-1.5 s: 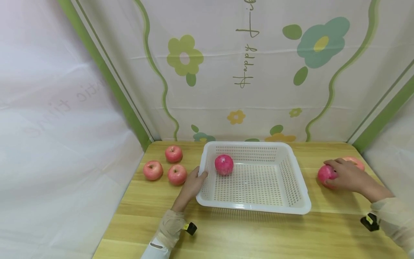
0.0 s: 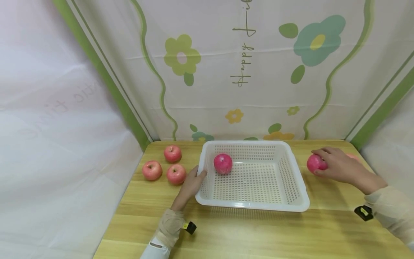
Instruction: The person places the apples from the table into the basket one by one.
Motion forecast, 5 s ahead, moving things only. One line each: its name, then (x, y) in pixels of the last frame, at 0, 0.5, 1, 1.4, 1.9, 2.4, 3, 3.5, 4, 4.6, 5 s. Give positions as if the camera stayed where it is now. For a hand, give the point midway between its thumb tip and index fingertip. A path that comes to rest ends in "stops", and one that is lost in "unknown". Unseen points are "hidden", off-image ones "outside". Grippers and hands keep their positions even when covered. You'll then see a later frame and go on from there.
dark pink apple: (317, 164) (312, 160) (309, 156) (306, 154) (300, 153) (292, 151) (286, 150) (276, 152) (268, 155) (257, 160) (252, 163)
right hand: (317, 164) (311, 160) (308, 155) (303, 154) (298, 153) (291, 152) (284, 151) (274, 153) (265, 156) (254, 162) (249, 165)

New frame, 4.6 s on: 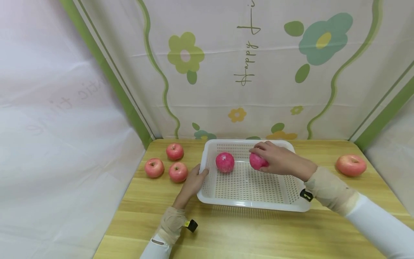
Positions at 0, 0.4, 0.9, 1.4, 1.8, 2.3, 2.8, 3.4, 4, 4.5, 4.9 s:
dark pink apple: (259, 160) (255, 162) (248, 165) (241, 168) (235, 172) (230, 176) (225, 179) (222, 184) (223, 187) stops
right hand: (256, 162) (251, 165) (245, 168) (237, 171) (231, 175) (225, 180) (221, 184) (218, 189) stops

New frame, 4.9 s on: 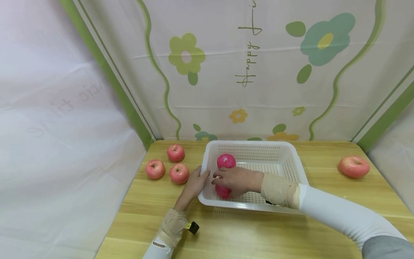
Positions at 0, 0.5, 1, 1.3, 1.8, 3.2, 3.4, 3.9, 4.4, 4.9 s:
right hand: (220, 192) (223, 184) (235, 177) (244, 170) (257, 164) (290, 155) (295, 155) (306, 154) (317, 152) (333, 153)

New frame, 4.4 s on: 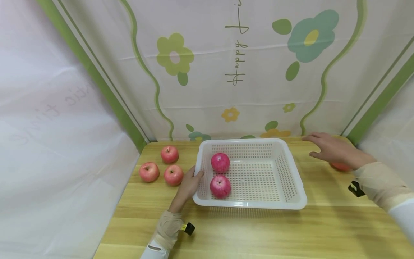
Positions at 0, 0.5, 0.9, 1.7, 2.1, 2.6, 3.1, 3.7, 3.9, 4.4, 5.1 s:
right hand: (308, 148) (323, 148) (333, 149) (342, 152) (341, 152) stops

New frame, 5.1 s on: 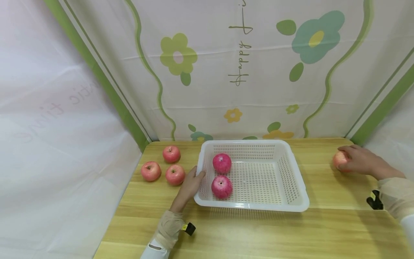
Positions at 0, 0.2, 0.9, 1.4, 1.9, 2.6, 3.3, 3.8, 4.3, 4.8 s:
pale red apple: (344, 160) (343, 159) (335, 154) (329, 151) (323, 149) (315, 147) (307, 145) (300, 143) (294, 142) (288, 143)
right hand: (343, 158) (342, 156) (334, 154) (327, 152) (320, 150) (313, 148) (303, 145) (296, 143) (291, 143) (285, 143)

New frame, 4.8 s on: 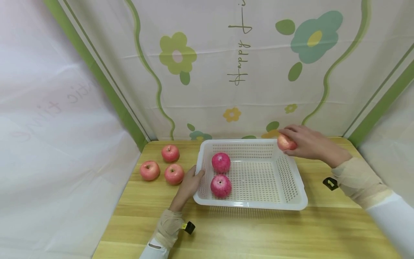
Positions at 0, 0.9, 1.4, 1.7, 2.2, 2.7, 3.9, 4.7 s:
pale red apple: (287, 142) (279, 143) (274, 145) (271, 144) (265, 145) (259, 147) (250, 153) (244, 158)
right hand: (284, 142) (275, 144) (269, 145) (267, 146) (260, 146) (254, 148) (246, 155) (240, 160)

